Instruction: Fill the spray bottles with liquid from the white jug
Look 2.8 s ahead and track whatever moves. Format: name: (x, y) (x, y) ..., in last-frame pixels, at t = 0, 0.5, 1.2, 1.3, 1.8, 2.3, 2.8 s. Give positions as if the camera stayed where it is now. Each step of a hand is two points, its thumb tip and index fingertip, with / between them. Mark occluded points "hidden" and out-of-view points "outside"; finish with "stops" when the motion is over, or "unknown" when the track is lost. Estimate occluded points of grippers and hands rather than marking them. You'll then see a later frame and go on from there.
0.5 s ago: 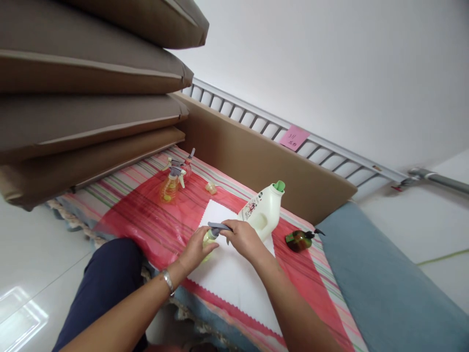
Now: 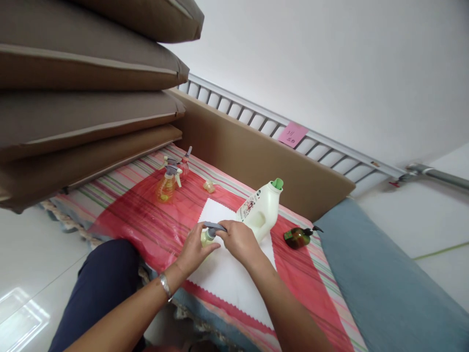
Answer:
yellow spray bottle: (206, 241) (201, 252) (199, 251) stops
left hand: (218, 242)/(211, 224) (218, 240)/(219, 232) (214, 241)/(209, 222) (208, 236)/(201, 220) (214, 238)/(216, 232) (203, 231)/(200, 220) (211, 242)/(215, 229)

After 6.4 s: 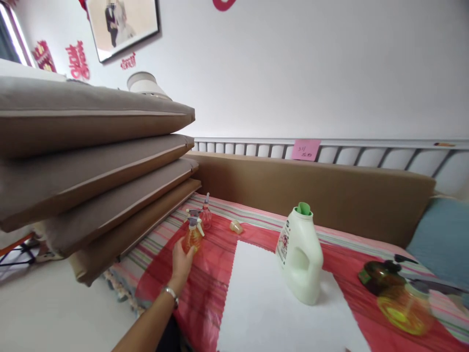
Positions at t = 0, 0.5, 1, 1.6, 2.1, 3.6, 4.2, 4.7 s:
yellow spray bottle: (192, 242) (221, 264) (267, 299) (264, 318) (254, 317) (252, 311) (253, 310) (256, 305)
gray and pale green trigger spray head: (195, 223) (216, 242) (247, 271) (266, 292) (257, 282) (256, 278) stops

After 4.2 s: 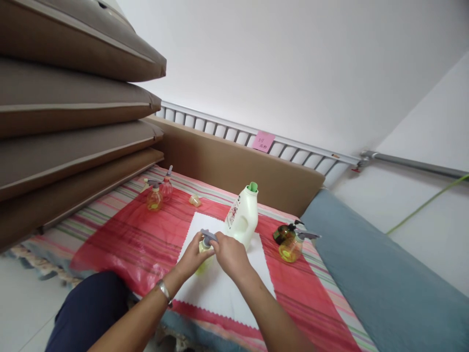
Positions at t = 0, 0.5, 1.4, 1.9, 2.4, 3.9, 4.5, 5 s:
gray and pale green trigger spray head: (208, 236) (210, 235) (247, 272) (230, 276) stops
white jug with green spout: (243, 216) (243, 216) (243, 216) (243, 216) hidden (276, 288) (279, 285) (281, 282)
left hand: (213, 247)/(211, 236) (213, 251)/(210, 237) (211, 256)/(209, 242) (211, 254)/(209, 241) (211, 256)/(210, 242) (214, 258)/(212, 243) stops
right hand: (213, 240)/(215, 242) (215, 238)/(216, 240) (247, 266)/(246, 269) (249, 245)/(252, 240) unknown

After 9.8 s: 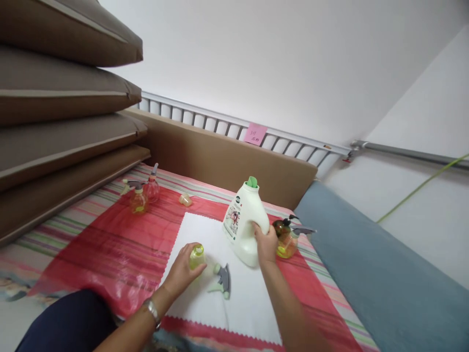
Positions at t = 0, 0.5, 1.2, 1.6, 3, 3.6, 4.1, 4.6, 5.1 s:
yellow spray bottle: (196, 258) (195, 258) (197, 260) (195, 239) (195, 236) (183, 239) stops
gray and pale green trigger spray head: (224, 279) (224, 279) (229, 270) (255, 229) (202, 220) (199, 221) stops
white jug with green spout: (245, 225) (238, 214) stops
left hand: (203, 263)/(202, 247) (203, 262)/(200, 245) (202, 270)/(199, 245) (200, 246)/(197, 225) (199, 245)/(197, 225) (198, 232)/(200, 225) (198, 230)/(200, 221) (197, 230)/(199, 225) (195, 231)/(200, 226)
right hand: (255, 222)/(259, 228) (252, 244)/(259, 240) (228, 271)/(228, 271) (251, 230)/(252, 230) (200, 223)/(205, 225) stops

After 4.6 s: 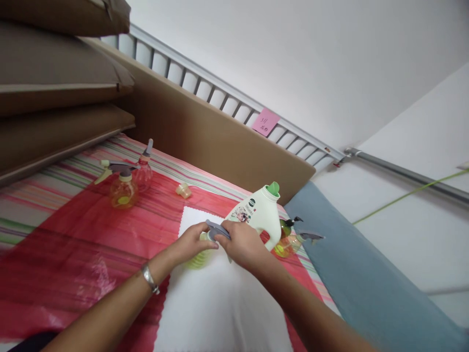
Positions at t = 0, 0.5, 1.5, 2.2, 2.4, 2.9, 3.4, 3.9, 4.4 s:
yellow spray bottle: (198, 256) (197, 254) (197, 257) (195, 258) (197, 256) (251, 264) (309, 273) (303, 266) (301, 263)
gray and pale green trigger spray head: (217, 231) (218, 232) (217, 231) (214, 230) (215, 229) (294, 242) (336, 259) (328, 255) (322, 252)
left hand: (217, 243)/(217, 235) (215, 245)/(219, 237) (218, 245)/(216, 231) (218, 244)/(218, 235) (216, 247)/(216, 234) (199, 231)/(199, 222) (199, 241)/(201, 235) stops
right hand: (219, 235)/(223, 238) (218, 235)/(222, 237) (217, 235)/(222, 239) (213, 235)/(219, 238) (214, 233)/(219, 236) (292, 247)/(294, 252) (335, 261)/(339, 264) (327, 255)/(329, 254) (321, 247)/(322, 245)

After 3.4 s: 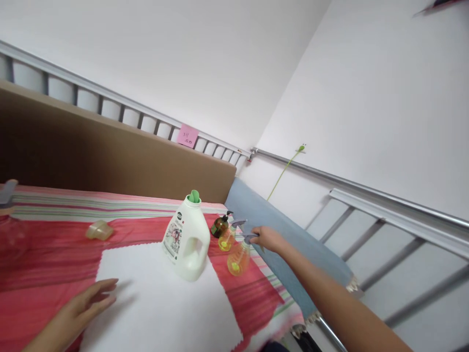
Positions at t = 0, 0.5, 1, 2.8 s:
right hand: (250, 240)/(253, 240) (249, 237)/(250, 235) (244, 232)/(245, 229) (246, 231)/(248, 233)

